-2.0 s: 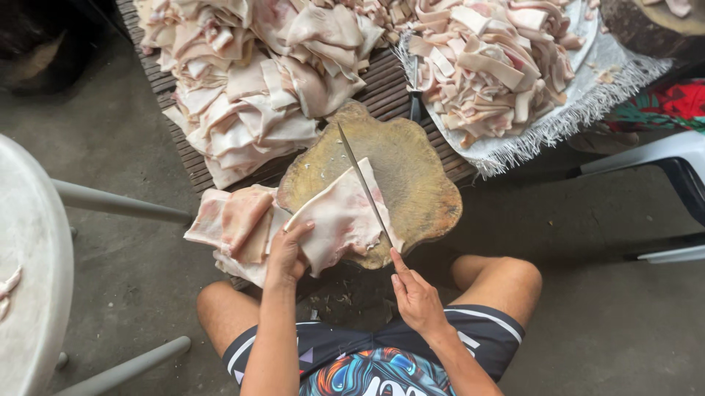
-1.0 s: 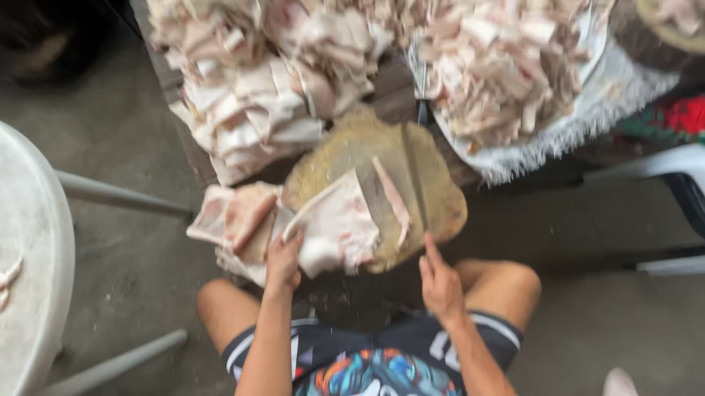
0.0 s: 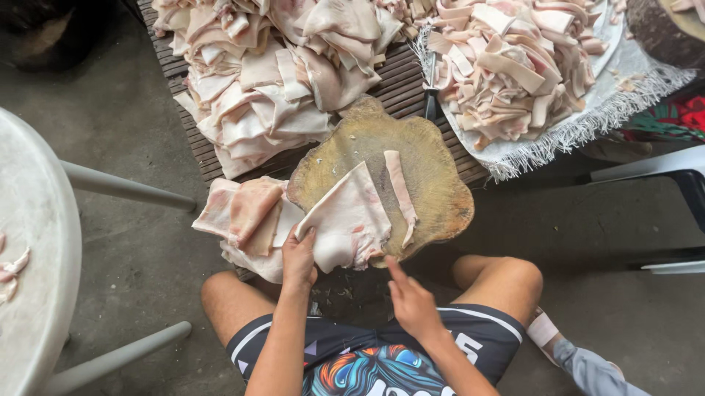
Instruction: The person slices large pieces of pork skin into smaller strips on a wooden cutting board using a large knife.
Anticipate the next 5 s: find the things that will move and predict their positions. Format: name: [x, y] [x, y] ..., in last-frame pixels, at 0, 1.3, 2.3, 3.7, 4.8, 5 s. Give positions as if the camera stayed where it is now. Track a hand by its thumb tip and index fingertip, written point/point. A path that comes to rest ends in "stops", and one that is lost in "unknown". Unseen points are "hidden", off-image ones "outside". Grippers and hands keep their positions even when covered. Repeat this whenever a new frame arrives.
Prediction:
large long-bladed knife: hidden [410, 195] [411, 202] [393, 187] [383, 203] [381, 209]
large piece of pork skin: [347, 222] [343, 232] [354, 215] [358, 207] [365, 221] [365, 232]
left hand: [314, 229]/[313, 219] [325, 216]/[327, 206] [337, 234]/[311, 228] [327, 212]/[322, 200] [356, 216]/[350, 209] [356, 214]/[347, 201]
right hand: [398, 285]/[395, 261] [429, 270]/[438, 240] [425, 268]/[433, 238] [415, 290]/[417, 269] [414, 285]/[417, 252] [412, 290]/[414, 257]

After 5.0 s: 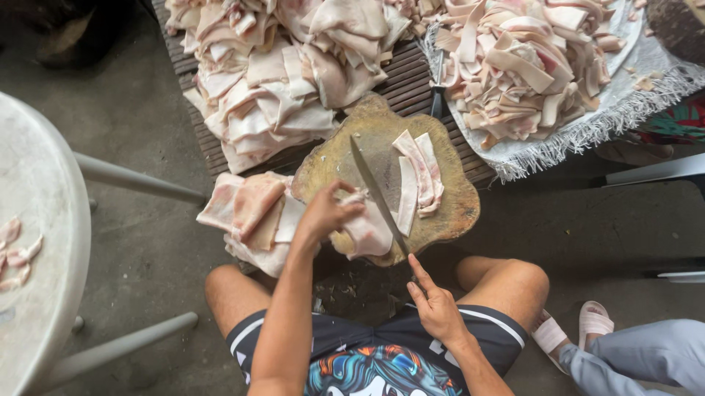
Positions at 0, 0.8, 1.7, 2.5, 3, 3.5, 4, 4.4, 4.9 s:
large long-bladed knife: [382, 205] [373, 180] [401, 182] [425, 141] [366, 211] [371, 196] [397, 182] [380, 195] [416, 185]
large piece of pork skin: [366, 228] [351, 209] [351, 223] [369, 207] [373, 214] [369, 213] [367, 212] [369, 210] [359, 217]
short beige pork skin strip: hidden hidden hidden [374, 191] [374, 191] [374, 191] [391, 185] [394, 177] [394, 177]
left hand: [357, 209]/[348, 196] [318, 193]/[312, 177] [360, 207]/[349, 204] [339, 218]/[337, 214] [341, 221]/[335, 214] [337, 226]/[334, 216] stops
right hand: [410, 286]/[414, 254] [411, 287]/[415, 252] [414, 266]/[422, 235] [448, 308]/[472, 283] [414, 286]/[410, 256] [414, 291]/[412, 260] [425, 274]/[427, 243] [413, 281]/[411, 254] [428, 286]/[437, 253]

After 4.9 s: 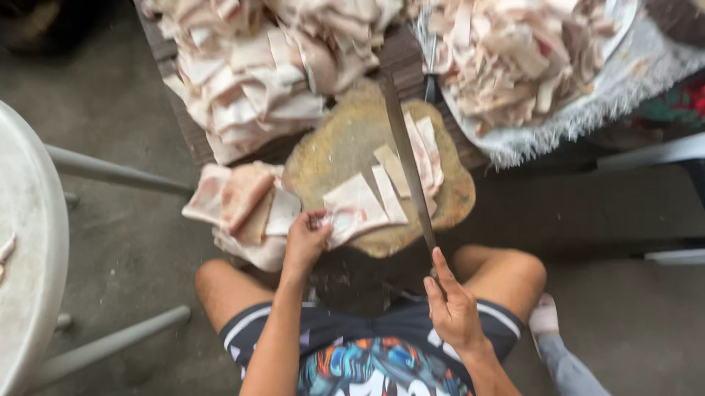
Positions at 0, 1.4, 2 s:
large long-bladed knife: [412, 176] [355, 168] [416, 150]
left hand: [330, 224]/[325, 212] [335, 234]/[325, 222] [334, 235]/[325, 227]
right hand: [426, 280]/[435, 247] [392, 286]/[396, 252] [410, 314]/[430, 290]

